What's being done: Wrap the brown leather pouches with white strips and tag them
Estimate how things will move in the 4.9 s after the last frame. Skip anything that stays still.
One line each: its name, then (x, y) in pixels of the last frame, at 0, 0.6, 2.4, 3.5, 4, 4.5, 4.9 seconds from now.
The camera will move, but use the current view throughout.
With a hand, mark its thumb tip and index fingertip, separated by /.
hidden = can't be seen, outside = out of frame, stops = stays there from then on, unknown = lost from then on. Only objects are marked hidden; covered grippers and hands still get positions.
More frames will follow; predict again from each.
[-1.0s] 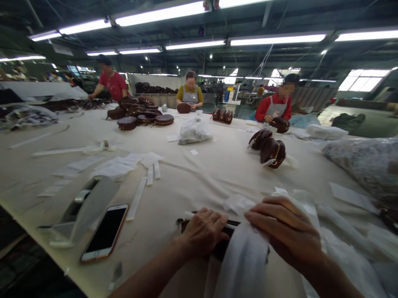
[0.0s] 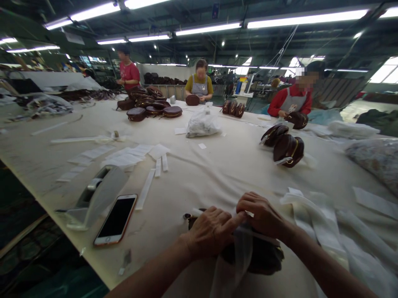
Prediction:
brown leather pouch: (246, 247) (244, 244) (242, 262) (239, 265) (240, 266) (244, 265) (243, 260)
white wrapping strip: (241, 247) (237, 244) (235, 256) (242, 256) (241, 261) (245, 268) (245, 267)
left hand: (237, 237)/(244, 214) (233, 231)/(238, 223) (242, 223)/(240, 225) (239, 224)/(233, 222) (230, 236)/(229, 233) (253, 281)/(240, 264) (251, 282)/(240, 261)
right hand: (238, 210)/(240, 216) (236, 213)/(237, 217) (282, 274)/(275, 258) (247, 228)/(236, 225) (245, 227)/(236, 226) (247, 236)/(235, 232) (249, 253)/(232, 245)

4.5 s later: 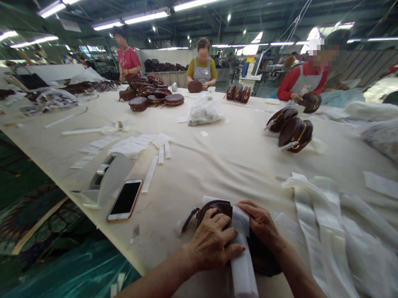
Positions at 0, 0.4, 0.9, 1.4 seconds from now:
left hand: (246, 250)/(236, 237) (245, 252)/(236, 235) (237, 242)/(239, 223) (242, 250)/(241, 234)
right hand: (244, 214)/(233, 211) (245, 228)/(229, 221) (244, 243)/(231, 234) (251, 264)/(234, 244)

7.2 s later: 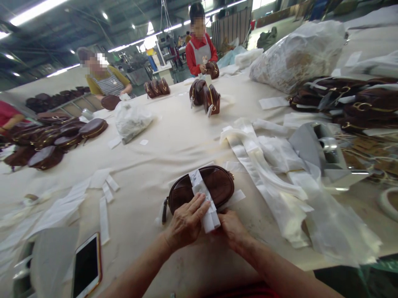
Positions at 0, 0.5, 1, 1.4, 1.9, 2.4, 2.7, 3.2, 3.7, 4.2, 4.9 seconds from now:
left hand: (199, 217)/(208, 202) (202, 222)/(209, 205) (203, 216)/(209, 205) (204, 218)/(209, 206) (204, 217)/(206, 209) (206, 217)/(208, 210) (208, 217)/(209, 212) (208, 217)/(209, 213) (209, 217)/(209, 214) (207, 219)/(209, 215) (208, 221)/(208, 222)

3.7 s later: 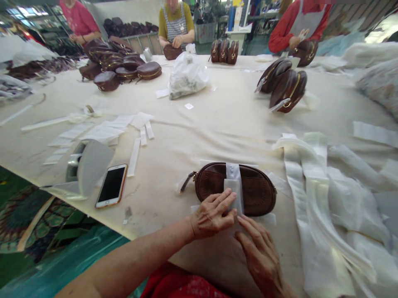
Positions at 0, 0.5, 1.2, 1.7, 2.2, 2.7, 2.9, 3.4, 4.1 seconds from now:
left hand: (233, 217)/(234, 214) (231, 218)/(234, 215) (231, 220)/(230, 220) (230, 222)/(234, 219) (232, 218)/(233, 219) (232, 221)/(234, 219) (227, 224)/(233, 219) (226, 226)/(223, 226) (232, 225)/(233, 223)
right hand: (244, 239)/(235, 236) (244, 239)/(233, 236) (243, 236)/(230, 230) (245, 240)/(231, 233) (243, 251)/(228, 246) (243, 243)/(230, 241) (240, 222)/(231, 222) (235, 201)/(233, 204) (240, 202)/(236, 205)

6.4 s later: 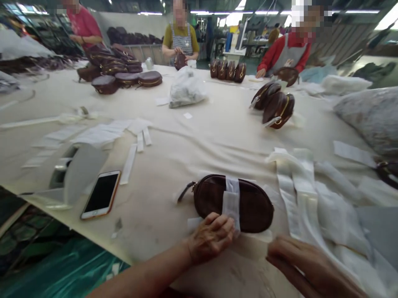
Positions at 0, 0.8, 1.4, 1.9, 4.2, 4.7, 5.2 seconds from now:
left hand: (233, 238)/(236, 232) (231, 238)/(234, 235) (230, 238)/(237, 234) (230, 238)/(230, 239) unknown

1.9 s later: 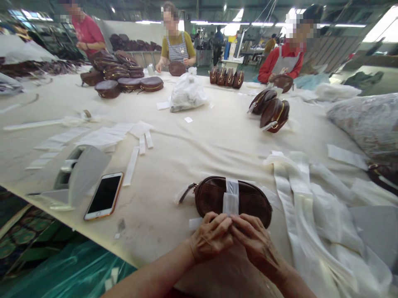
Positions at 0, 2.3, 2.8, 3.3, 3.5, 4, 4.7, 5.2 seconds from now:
brown leather pouch: (233, 204) hidden hidden (225, 205) (230, 206) (223, 207) (220, 205) (220, 205)
white wrapping strip: (231, 202) hidden hidden (231, 209) (232, 209) (230, 215) stops
small tag with string: hidden outside outside outside (350, 227) (219, 188) (196, 186) (197, 187)
right hand: (242, 233)/(227, 227) outside outside outside (354, 227)/(352, 218) (218, 186)/(220, 185) (201, 181)/(201, 189) (200, 182)/(199, 190)

